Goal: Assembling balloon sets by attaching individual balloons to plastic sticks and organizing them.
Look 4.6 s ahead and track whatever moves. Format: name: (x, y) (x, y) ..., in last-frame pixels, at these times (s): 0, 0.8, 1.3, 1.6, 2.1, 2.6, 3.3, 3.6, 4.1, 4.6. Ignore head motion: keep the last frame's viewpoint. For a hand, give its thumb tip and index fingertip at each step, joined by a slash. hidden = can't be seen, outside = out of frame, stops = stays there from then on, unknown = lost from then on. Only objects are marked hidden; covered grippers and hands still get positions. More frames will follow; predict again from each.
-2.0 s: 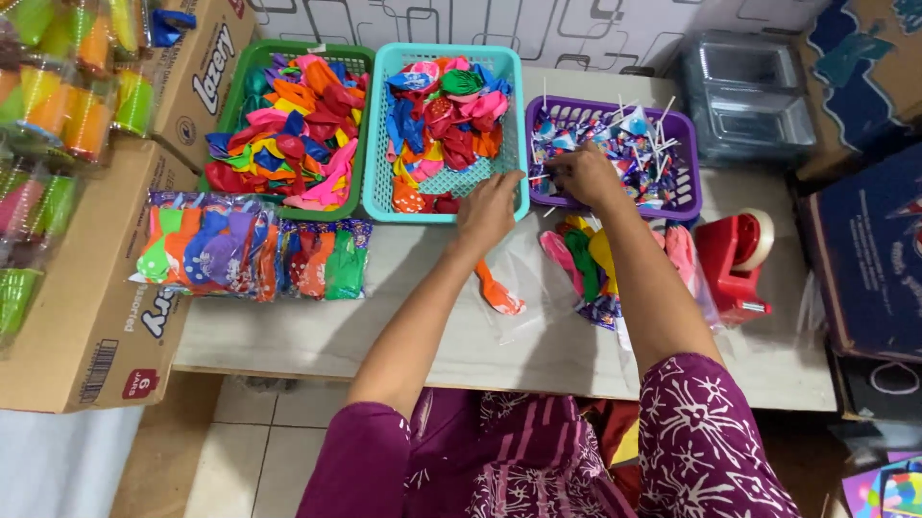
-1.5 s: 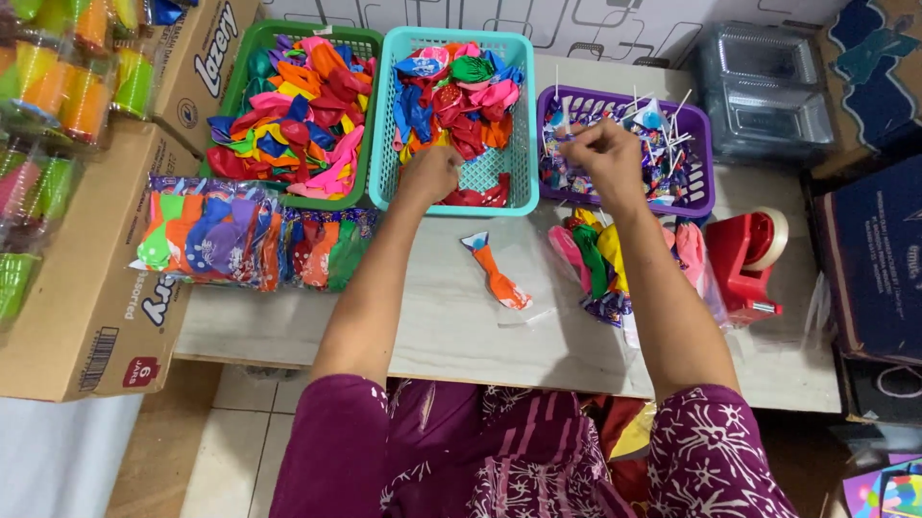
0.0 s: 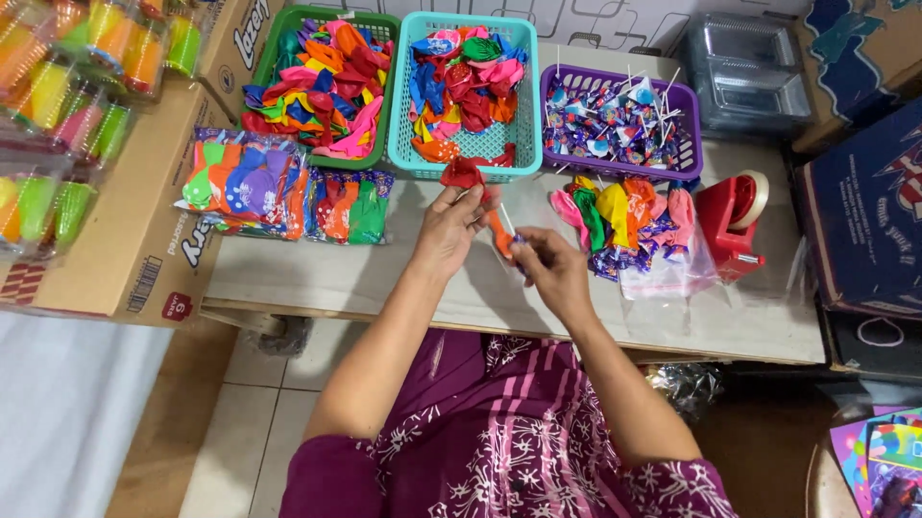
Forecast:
red balloon: (462, 173) (485, 195) (495, 200) (505, 201) (529, 208) (536, 216) (641, 206) (628, 211) stops
wrapped lollipop on white stick: (516, 245) (523, 253) (527, 252) (526, 252) (527, 263) (544, 269) (614, 254) (609, 250) hidden hidden
left hand: (484, 185)/(479, 184) (517, 224)/(505, 220) (525, 235)/(511, 229) (529, 237)/(516, 217) (527, 248)/(524, 237) (531, 247)/(530, 258) (586, 239)/(592, 224) (591, 244)/(605, 227) (541, 143)/(556, 139) (512, 163)/(520, 156)
right hand: (515, 248)/(518, 231) (534, 257)/(534, 232) (533, 256)/(545, 232) (526, 257)/(539, 225) (531, 254)/(536, 238) (551, 256)/(555, 246) (631, 238)/(638, 235) (616, 235)/(623, 237) (607, 143)/(600, 138) (591, 161)/(585, 151)

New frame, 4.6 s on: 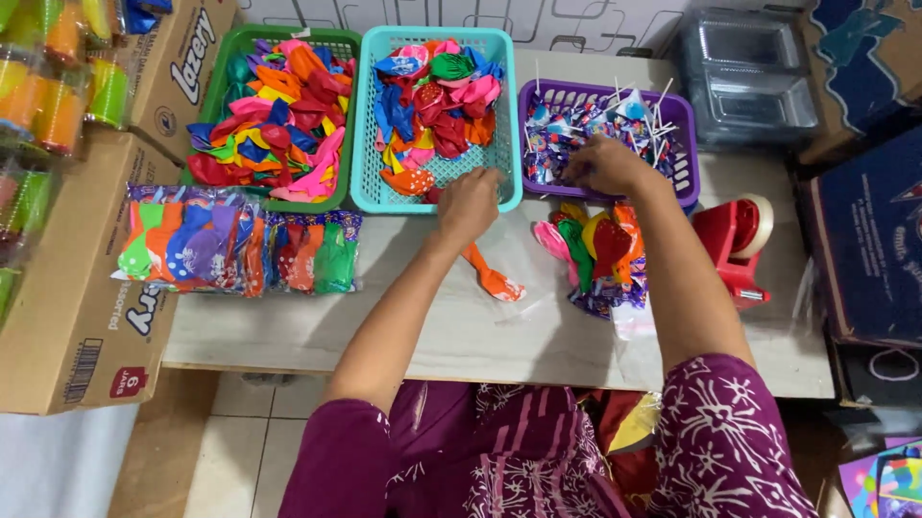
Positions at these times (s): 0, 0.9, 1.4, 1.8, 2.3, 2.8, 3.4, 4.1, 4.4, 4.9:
orange polka-dot balloon: (409, 181) (471, 208) (502, 223) (453, 209) (472, 226) (492, 230) (506, 230) (537, 236) (556, 232) (589, 246)
wrapped lollipop on white stick: hidden (495, 177) (519, 180) (510, 271) (506, 288) (514, 286) (519, 291) (535, 301) (542, 297) (576, 305)
left hand: (491, 192)/(499, 184) (474, 176)/(489, 174) (500, 269)/(512, 257) (470, 222)/(475, 205) (495, 242)/(502, 216) (518, 254)/(508, 225) (529, 271)/(513, 239) (533, 279)/(532, 283) (536, 278)/(535, 280) (570, 287)/(570, 277)
right hand: (577, 185)/(570, 174) (495, 192)/(494, 175) (521, 191)/(524, 181) (517, 279)/(520, 256) (507, 294)/(512, 273) (518, 290)/(530, 260) (524, 286)/(528, 265) (548, 289)/(552, 277) (557, 284)/(561, 276) (584, 296)/(583, 289)

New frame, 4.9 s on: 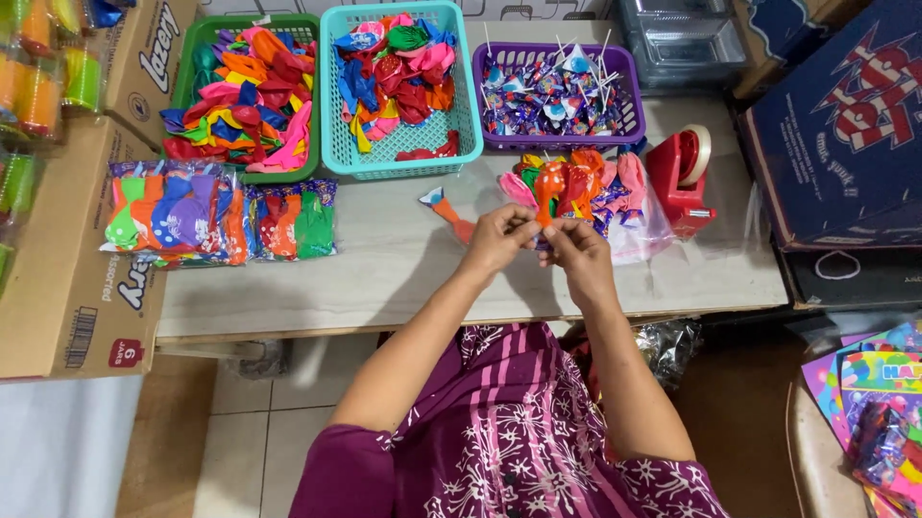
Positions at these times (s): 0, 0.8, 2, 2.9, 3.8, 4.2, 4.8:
orange polka-dot balloon: (549, 186) (586, 168) stops
red polka-dot balloon: (448, 145) (448, 145) (448, 145) (440, 115) (422, 157) (455, 173) (479, 170)
wrapped lollipop on white stick: hidden hidden hidden (503, 123) (487, 211) (492, 194) (502, 166)
left hand: (536, 225)/(535, 217) (522, 193)/(529, 184) (389, 118)/(396, 109) (434, 111)/(454, 111) (408, 128)/(400, 121) (438, 148)/(440, 137) (490, 223)/(489, 207)
right hand: (548, 228)/(547, 224) (590, 200)/(598, 197) (504, 83)/(506, 88) (498, 116)/(493, 113) (479, 201)/(471, 195) (485, 195)/(478, 178) (490, 160)/(486, 149)

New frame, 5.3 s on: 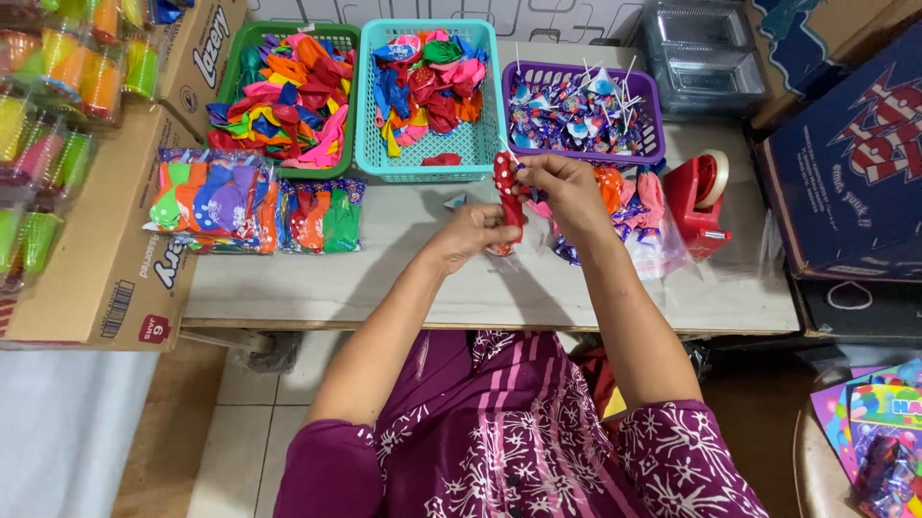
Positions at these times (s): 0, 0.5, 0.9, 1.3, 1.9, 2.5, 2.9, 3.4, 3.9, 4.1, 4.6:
red polka-dot balloon: (506, 181) (456, 169) (479, 183) (486, 183) (495, 176) (503, 176) (511, 180) (529, 193) (562, 227) (545, 257) (540, 284)
wrapped lollipop on white stick: (524, 178) (516, 232) (506, 221) (507, 217) (516, 216) (517, 227) (517, 235) (524, 254) (507, 238) (510, 232) (510, 249)
left hand: (525, 234)/(523, 221) (477, 177)/(476, 165) (502, 192)/(494, 172) (506, 196)/(498, 173) (499, 203)/(492, 192) (502, 207)/(503, 214) (501, 221)/(503, 229) (522, 245)/(518, 233) (508, 246)/(513, 244) (502, 246)/(511, 248) (510, 255)/(505, 230)
right hand: (517, 175)/(514, 162) (512, 233)/(515, 215) (505, 226)/(504, 207) (509, 226)/(518, 198) (519, 220)/(520, 201) (520, 222)/(524, 216) (523, 220)/(525, 218) (532, 236)/(533, 238) (588, 233)/(566, 240) (570, 253)/(562, 245) (546, 283)/(550, 270)

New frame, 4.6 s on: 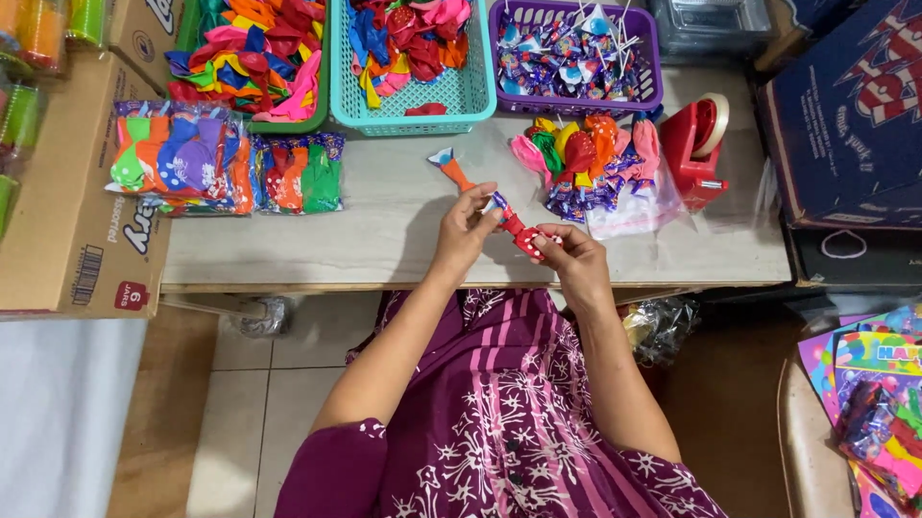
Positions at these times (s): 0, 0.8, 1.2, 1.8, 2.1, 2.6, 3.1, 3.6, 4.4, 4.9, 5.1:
red polka-dot balloon: (530, 240) (529, 243) (516, 240) (509, 171) (513, 165) (508, 161) (510, 174) (515, 176) (551, 237) (535, 256) (520, 246)
wrapped lollipop on white stick: (498, 204) (495, 207) (491, 193) (501, 231) (502, 226) (501, 224) (495, 227) (496, 221) (556, 191) (521, 217) (508, 203)
left hand: (498, 211)/(494, 185) (504, 215)/(495, 185) (490, 199)/(491, 176) (493, 234)/(510, 226) (497, 227)/(495, 198) (498, 220)/(488, 208) (495, 221)/(485, 210) (491, 212)/(482, 205) (514, 226)/(499, 179) (495, 205)/(502, 173) (491, 210)/(502, 179)
right hand: (536, 239)/(540, 226) (539, 247)/(543, 237) (529, 242)/(534, 221) (513, 214)/(519, 200) (510, 213)/(518, 199) (509, 215)/(515, 200) (506, 207)/(508, 208) (510, 214)/(512, 220) (564, 234)/(560, 228) (536, 255)/(538, 250) (530, 241)/(529, 237)

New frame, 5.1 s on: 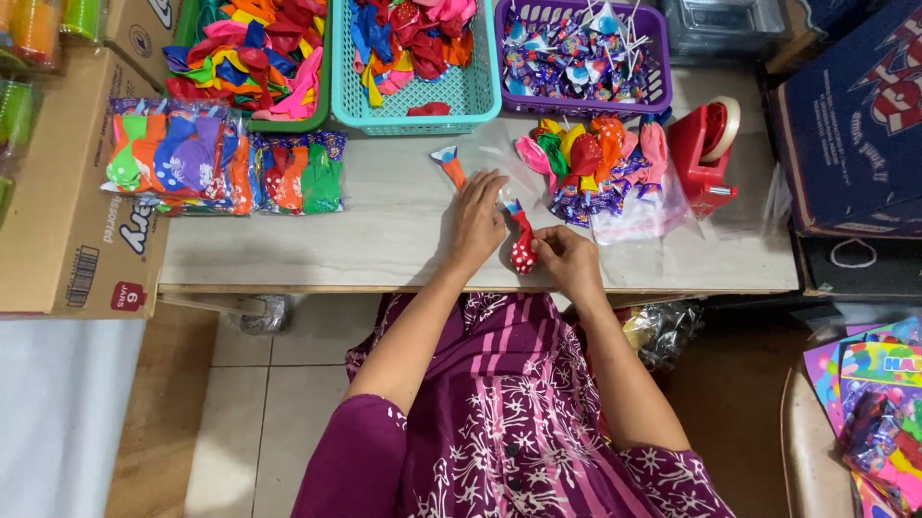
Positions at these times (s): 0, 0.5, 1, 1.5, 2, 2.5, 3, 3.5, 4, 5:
red balloon: (585, 154) (585, 154) (585, 154) (585, 154) (585, 154) (585, 154) (585, 154) (582, 159) (558, 247) (501, 212)
wrapped lollipop on white stick: hidden hidden hidden hidden hidden hidden hidden hidden (530, 216) (500, 176)
red polka-dot balloon: (523, 250) (530, 249) (511, 233) (487, 209) (461, 170) stops
wrapped lollipop on white stick: (511, 206) (521, 207) (501, 189) (469, 160) (454, 155) stops
left hand: (494, 212)/(506, 181) (498, 211)/(497, 173) (483, 209)/(489, 172) (480, 202)/(490, 177) (484, 204)/(494, 180) (485, 204)/(495, 184) (488, 214)/(498, 199) (493, 213)/(491, 184) (492, 205)/(489, 181) (491, 203)/(497, 183)
right hand: (533, 245)/(533, 240) (544, 246)/(540, 241) (523, 229)/(520, 222) (492, 209)/(489, 199) (478, 198)/(475, 188) (487, 201)/(482, 197) (566, 211)/(554, 200) (587, 163)/(581, 161) (560, 248)/(559, 244) (508, 225)/(506, 205)

